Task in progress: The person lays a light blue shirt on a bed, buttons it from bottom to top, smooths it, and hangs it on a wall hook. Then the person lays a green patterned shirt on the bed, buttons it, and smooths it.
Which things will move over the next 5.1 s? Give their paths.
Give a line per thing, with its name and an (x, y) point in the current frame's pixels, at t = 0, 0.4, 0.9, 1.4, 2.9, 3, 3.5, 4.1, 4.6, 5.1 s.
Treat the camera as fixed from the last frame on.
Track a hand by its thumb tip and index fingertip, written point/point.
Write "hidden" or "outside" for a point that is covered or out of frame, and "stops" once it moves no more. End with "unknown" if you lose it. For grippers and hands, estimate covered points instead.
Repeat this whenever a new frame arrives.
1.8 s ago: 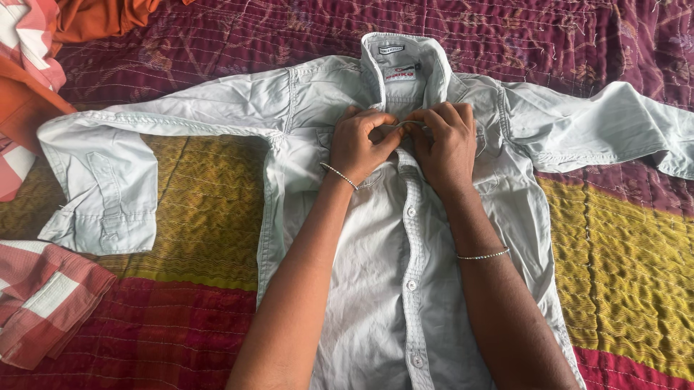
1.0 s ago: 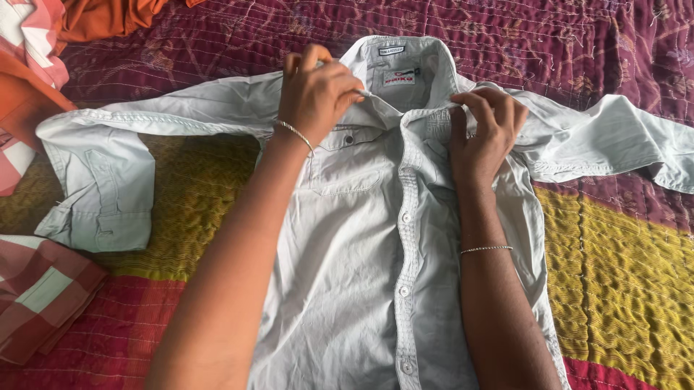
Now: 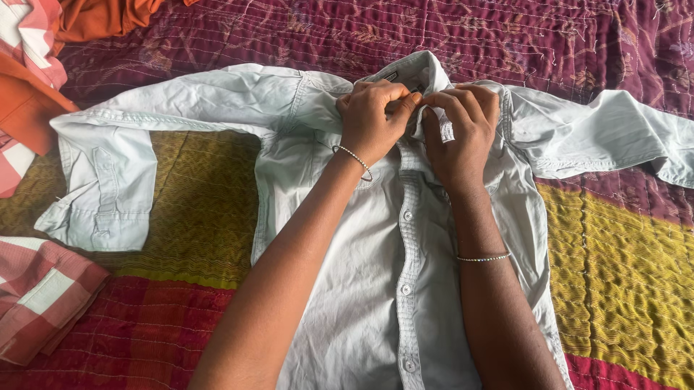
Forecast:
light blue shirt: (403, 238) (405, 239) (404, 239) (403, 241) (394, 242) (395, 242) (392, 242) (394, 241) (391, 242) (386, 246)
left hand: (420, 98)/(410, 103) (415, 119)/(409, 107) (412, 121)/(408, 109) (416, 129)/(408, 115) (366, 78)/(359, 84) (361, 78)/(363, 83) (408, 69)/(391, 74) (394, 108)/(402, 67) (368, 92)/(363, 42) (357, 124)/(363, 124)
right hand: (426, 112)/(429, 100) (424, 115)/(424, 102) (424, 116)/(426, 109) (424, 118)/(425, 110) (441, 98)/(447, 96) (451, 99)/(455, 95) (468, 100)/(470, 89) (447, 89)/(472, 78) (414, 128)/(408, 123) (405, 116)/(428, 95)

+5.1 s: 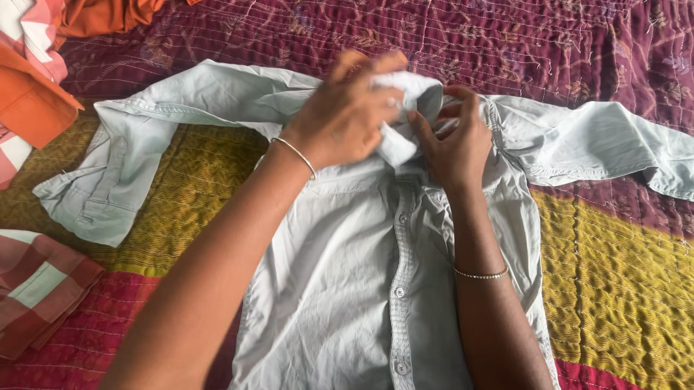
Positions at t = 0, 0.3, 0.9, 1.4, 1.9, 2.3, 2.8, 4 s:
light blue shirt: (399, 241) (396, 239) (406, 225) (408, 222) (411, 199) (408, 201) (415, 223) (441, 293)
left hand: (377, 118)/(383, 118) (356, 58)/(351, 18) (230, 55)/(221, 40) (335, 83)/(329, 58) (341, 27)/outside (343, 90)/(300, 52) (408, 220)/(387, 167) outside
right hand: (425, 112)/(450, 93) (470, 94)/(483, 71) (567, 91)/(557, 95) (492, 69)/(492, 89) (446, 52)/(463, 30) (457, 88)/(473, 61) (481, 172)/(502, 145) outside

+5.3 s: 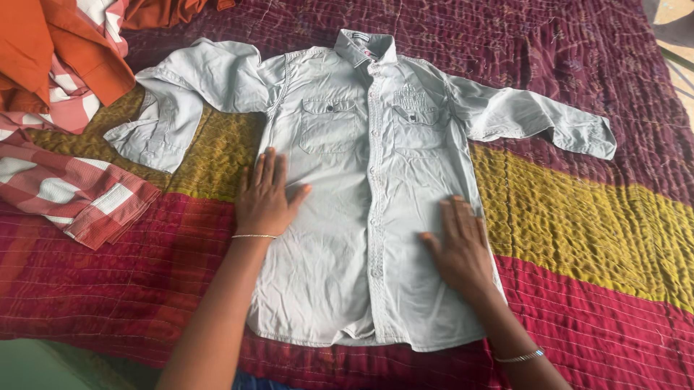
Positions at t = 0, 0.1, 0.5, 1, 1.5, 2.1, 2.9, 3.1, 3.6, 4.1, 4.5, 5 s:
light blue shirt: (374, 190) (373, 193) (375, 200) (371, 204) (378, 203) (378, 203) (378, 203) (378, 203) (378, 203) (374, 199) (372, 202) (381, 221)
left hand: (310, 185)/(284, 152) (301, 178)/(276, 154) (266, 142)/(255, 148) (298, 113)/(289, 107) (324, 79)/(308, 57) (353, 133)/(342, 101) (360, 218)/(353, 187) (359, 221)/(352, 191) (349, 187)/(340, 170) (373, 148)/(364, 150) (366, 147)/(362, 147) (378, 185)/(355, 150)
right hand: (423, 232)/(447, 198) (441, 224)/(471, 197) (467, 165)/(478, 172) (448, 126)/(459, 118) (380, 86)/(396, 74) (370, 129)/(389, 107) (404, 223)/(416, 201) (402, 222)/(418, 194) (384, 288)/(389, 261) (387, 333)/(376, 328) (395, 363)/(379, 352) (408, 253)/(416, 217)

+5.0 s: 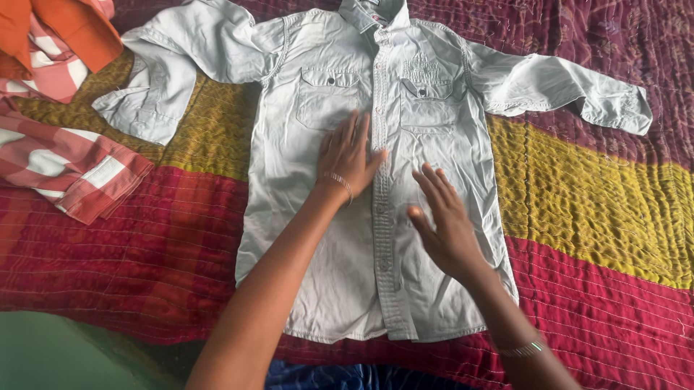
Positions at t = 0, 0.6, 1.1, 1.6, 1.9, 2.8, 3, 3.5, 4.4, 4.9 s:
light blue shirt: (380, 168) (380, 168) (380, 168) (380, 168) (380, 168) (365, 145) (362, 122) outside hidden hidden
left hand: (382, 149)/(359, 112) (312, 172)/(271, 134) (373, 180)/(347, 140) (369, 173)/(346, 134) (370, 170)/(345, 131) (356, 40)/(330, 38) (348, 22)/(341, 26) outside unknown
right hand: (410, 215)/(418, 180) (482, 195)/(519, 186) (434, 197)/(467, 180) (408, 182)/(436, 161) (411, 176)/(440, 158) (390, 35)/(417, 30) (389, 25)/(404, 56) outside unknown

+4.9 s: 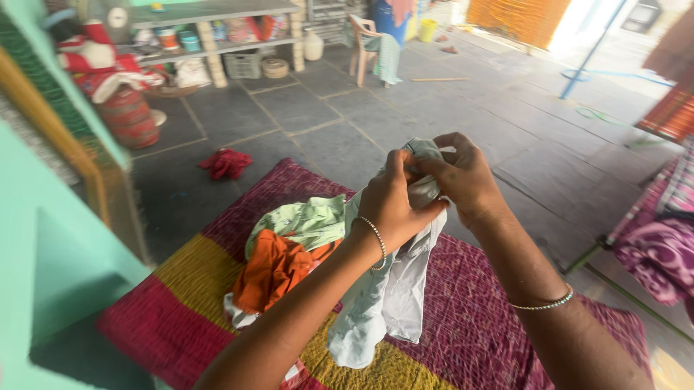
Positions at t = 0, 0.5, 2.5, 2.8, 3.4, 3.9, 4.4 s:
light blue shirt: (390, 260) (356, 294) outside outside outside outside outside
left hand: (442, 200)/(413, 160) (346, 155)/(346, 157) unknown
right hand: (421, 161)/(429, 144) (361, 175)/(356, 149) unknown

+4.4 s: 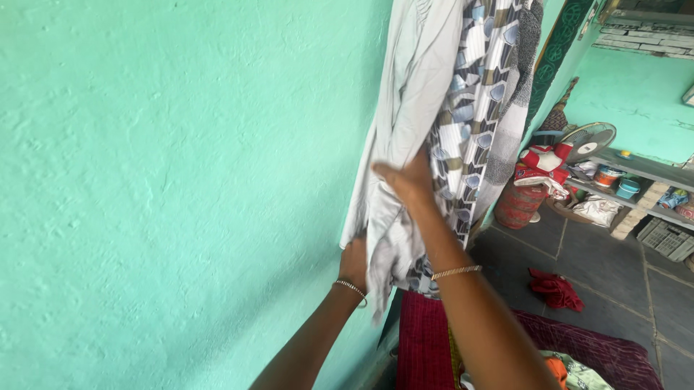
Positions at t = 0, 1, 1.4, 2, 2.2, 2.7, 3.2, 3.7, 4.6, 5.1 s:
light blue shirt: (403, 141) (363, 139) (339, 159) hidden hidden hidden hidden hidden hidden hidden
green patterned shirt: (580, 375) (580, 375) (580, 375) (580, 375) (580, 375) (580, 375) (580, 375) (580, 375) outside outside
orange shirt: (555, 372) (555, 372) (555, 372) (555, 372) (555, 372) (555, 372) (588, 376) (534, 378) (502, 375) (502, 375)
left hand: (384, 246)/(374, 233) (363, 266)/(333, 251) (414, 351)/(392, 337) outside outside outside outside (484, 363)/(475, 346) outside outside
right hand: (375, 168)/(420, 151) (451, 340)/(460, 326) outside outside outside outside outside outside outside outside

